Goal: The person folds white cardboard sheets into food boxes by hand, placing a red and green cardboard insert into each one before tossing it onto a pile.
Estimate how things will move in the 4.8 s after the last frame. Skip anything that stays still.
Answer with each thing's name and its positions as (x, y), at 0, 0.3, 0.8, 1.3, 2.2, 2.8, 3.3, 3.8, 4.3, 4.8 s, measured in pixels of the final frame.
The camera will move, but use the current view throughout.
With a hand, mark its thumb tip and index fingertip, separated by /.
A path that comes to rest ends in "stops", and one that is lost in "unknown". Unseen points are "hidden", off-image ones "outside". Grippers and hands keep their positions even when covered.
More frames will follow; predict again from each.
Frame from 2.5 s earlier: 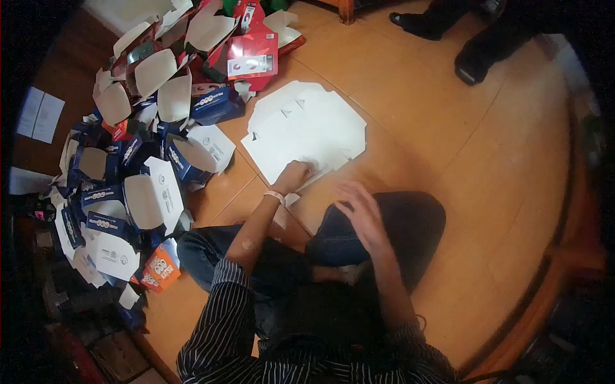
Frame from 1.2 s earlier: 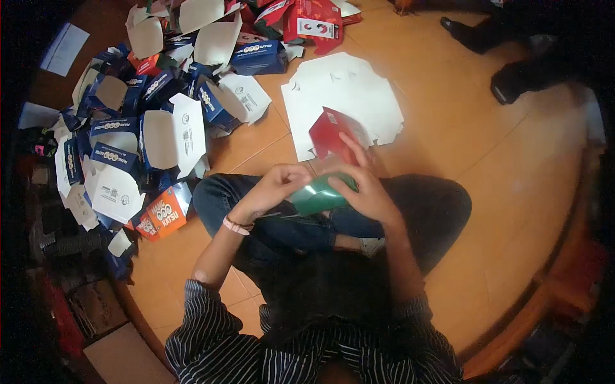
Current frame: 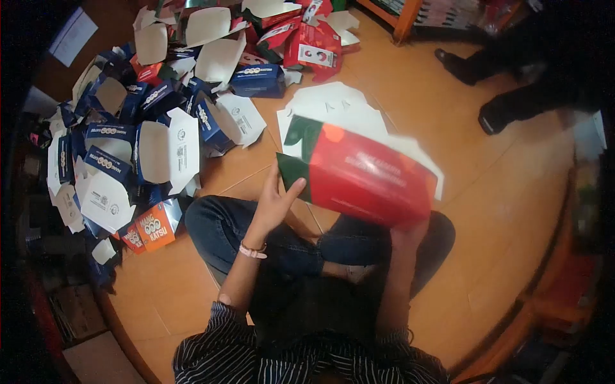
red and green cardboard food box: (357, 175) (325, 194) (320, 209) (327, 211) (337, 165) outside hidden hidden hidden hidden
red and green cardboard food box: (332, 104) (332, 104) (332, 104) (332, 104) (332, 104) (332, 104) (338, 130) (334, 154) (309, 213) (374, 180)
left hand: (305, 181)/(289, 155) (327, 223)/(333, 216) (331, 205)/(327, 188) (326, 224)/(323, 209) (312, 186)/(310, 173) (250, 26)/(194, 6) (312, 173)/(325, 153) (316, 190)/(314, 194) (296, 223)/(299, 201) (330, 203)/(321, 199)
right hand: (427, 197)/(418, 183) (380, 197)/(378, 185) (342, 221)/(343, 208) (354, 212)/(351, 208) (383, 174)/(389, 188) (391, 163)/(413, 144) (396, 197)/(404, 188) (351, 180)/(355, 167) (312, 224)/(311, 218) (384, 201)/(381, 211)

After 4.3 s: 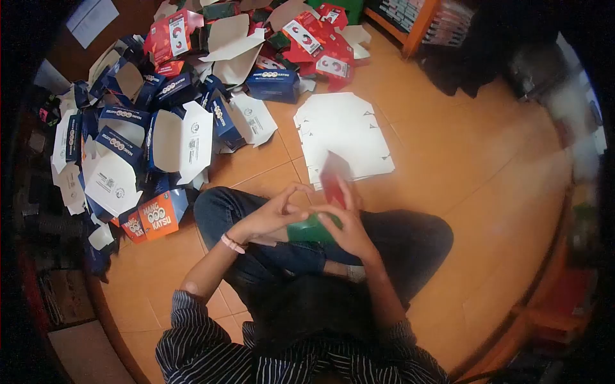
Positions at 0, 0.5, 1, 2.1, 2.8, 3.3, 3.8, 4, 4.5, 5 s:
red and green cardboard food box: (319, 206) (382, 177) (379, 177) (358, 160) (344, 202) (349, 196) (363, 164) (376, 165) (373, 151) outside
left hand: (308, 214)/(311, 195) (344, 193)/(337, 188) (343, 188)/(334, 182) (316, 186)/(306, 161) (334, 208)/(333, 206) (345, 193)/(340, 177) (363, 199)/(362, 186) (365, 192)/(364, 179) (372, 219)/(378, 178) (297, 17)/(284, 1)
right hand: (321, 218)/(320, 212) (391, 197)/(387, 206) (392, 191)/(390, 206) (424, 195)/(426, 186) (373, 216)/(378, 202) (375, 201)/(374, 200) (402, 198)/(401, 208) (413, 199)/(407, 210) (407, 190)/(404, 197) (402, 189)/(408, 179)

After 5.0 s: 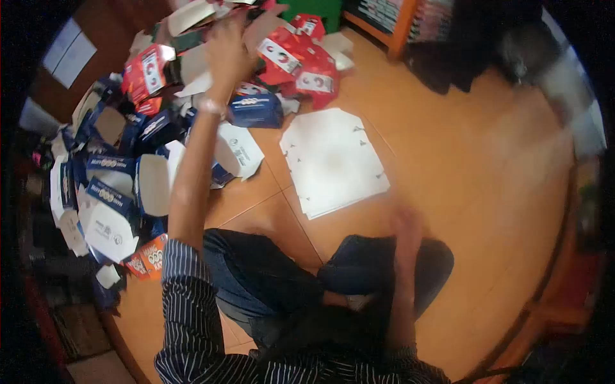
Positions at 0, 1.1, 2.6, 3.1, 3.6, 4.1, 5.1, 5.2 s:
stack of flat white cardboard sheets: (333, 161) (337, 155) (309, 171) (322, 168) (319, 169) (324, 180) (310, 206) (315, 196)
left hand: (259, 41)/(241, 26) (313, 199)/(320, 188) (275, 186)/(287, 174) (305, 210)/(310, 204) (295, 193)/(298, 186) (322, 157)/(319, 149) (272, 238)/(285, 232) (282, 232)/(295, 221)
right hand: (395, 219)/(401, 207) (372, 221)/(379, 211) (344, 201)/(340, 193) (336, 216)/(342, 211) (367, 219)/(355, 188) (361, 196)/(366, 188) (338, 183)/(328, 174) (332, 153)/(320, 144)

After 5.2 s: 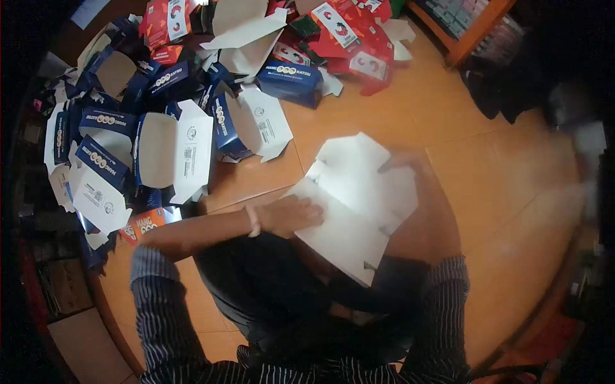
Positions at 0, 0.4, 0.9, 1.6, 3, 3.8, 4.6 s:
stack of flat white cardboard sheets: (351, 206) (337, 202) (334, 210) (355, 210) (362, 216) (352, 218) (363, 193)
left hand: (301, 234)/(318, 225) (341, 208)/(353, 183) (333, 206)/(323, 181) (340, 172)/(352, 156) (374, 179)/(360, 165) (317, 174)/(332, 154) (312, 166)/(315, 154)
right hand: (374, 155)/(361, 139) (369, 170)/(370, 160) (371, 183)/(371, 161) (401, 191)/(423, 174) (399, 193)/(395, 181) (393, 203)/(396, 199) (409, 178)/(413, 177)

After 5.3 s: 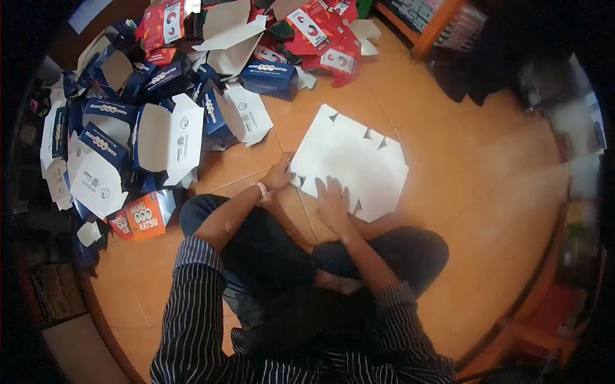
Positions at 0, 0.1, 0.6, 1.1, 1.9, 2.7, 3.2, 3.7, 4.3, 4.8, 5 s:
stack of flat white cardboard sheets: (349, 163) (346, 163) (348, 152) (352, 124) (350, 149) (334, 152) (320, 147) (320, 157) (320, 180) (307, 193) (307, 193)
red and green cardboard food box: hidden hidden hidden hidden hidden hidden hidden hidden (331, 165) (332, 191) (308, 217)
left hand: (300, 172)/(298, 153) (298, 175)/(296, 154) (302, 173)/(310, 165) (303, 163)/(310, 160) (329, 169)/(339, 165) (317, 173)/(329, 168) (306, 188)/(317, 182) (306, 198)/(311, 192) (314, 193)/(316, 192) (307, 210)/(307, 214) (297, 222)/(302, 215)
right hand: (316, 203)/(323, 178) (321, 199)/(323, 179) (332, 192)/(330, 180) (336, 170)/(337, 168) (348, 189)/(352, 177) (355, 209)/(362, 187) (355, 209)/(362, 202) (348, 212)/(356, 203) (341, 229)/(346, 217) (353, 202)/(360, 189) (316, 226)/(319, 216)

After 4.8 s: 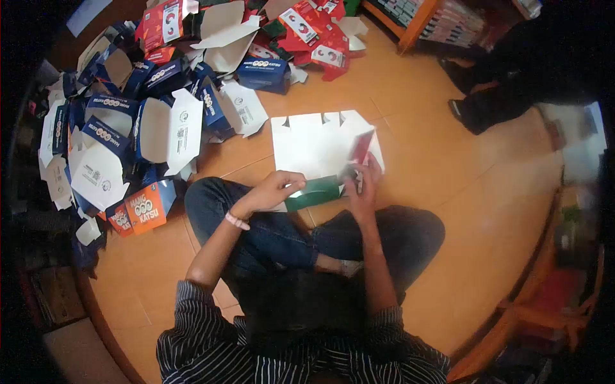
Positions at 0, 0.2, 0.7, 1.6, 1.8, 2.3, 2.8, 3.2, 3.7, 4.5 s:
red and green cardboard food box: (327, 168) (306, 192) (328, 159) (333, 202) (332, 203) (339, 214) (368, 181) (286, 7) hidden hidden
red and green cardboard food box: hidden (305, 144) (305, 144) (305, 144) (305, 144) (305, 144) (305, 144) (305, 144) (328, 153) (353, 153)
left hand: (304, 187)/(304, 191) (296, 197)/(299, 191) (301, 180)/(293, 179) (328, 203)/(329, 200) (331, 200)/(333, 190) (336, 220)/(327, 202) (368, 215)/(372, 197) (296, 37)/(268, 13) (312, 195)/(322, 174) (321, 150)/(317, 151)
right hand: (347, 178)/(353, 165) (314, 200)/(316, 191) (354, 174)/(354, 178) (376, 190)/(369, 174) (374, 193)/(374, 179) (371, 201)/(368, 205) (403, 200)/(397, 211) (417, 164)/(426, 155) (384, 196)/(386, 191) (351, 188)/(363, 173)

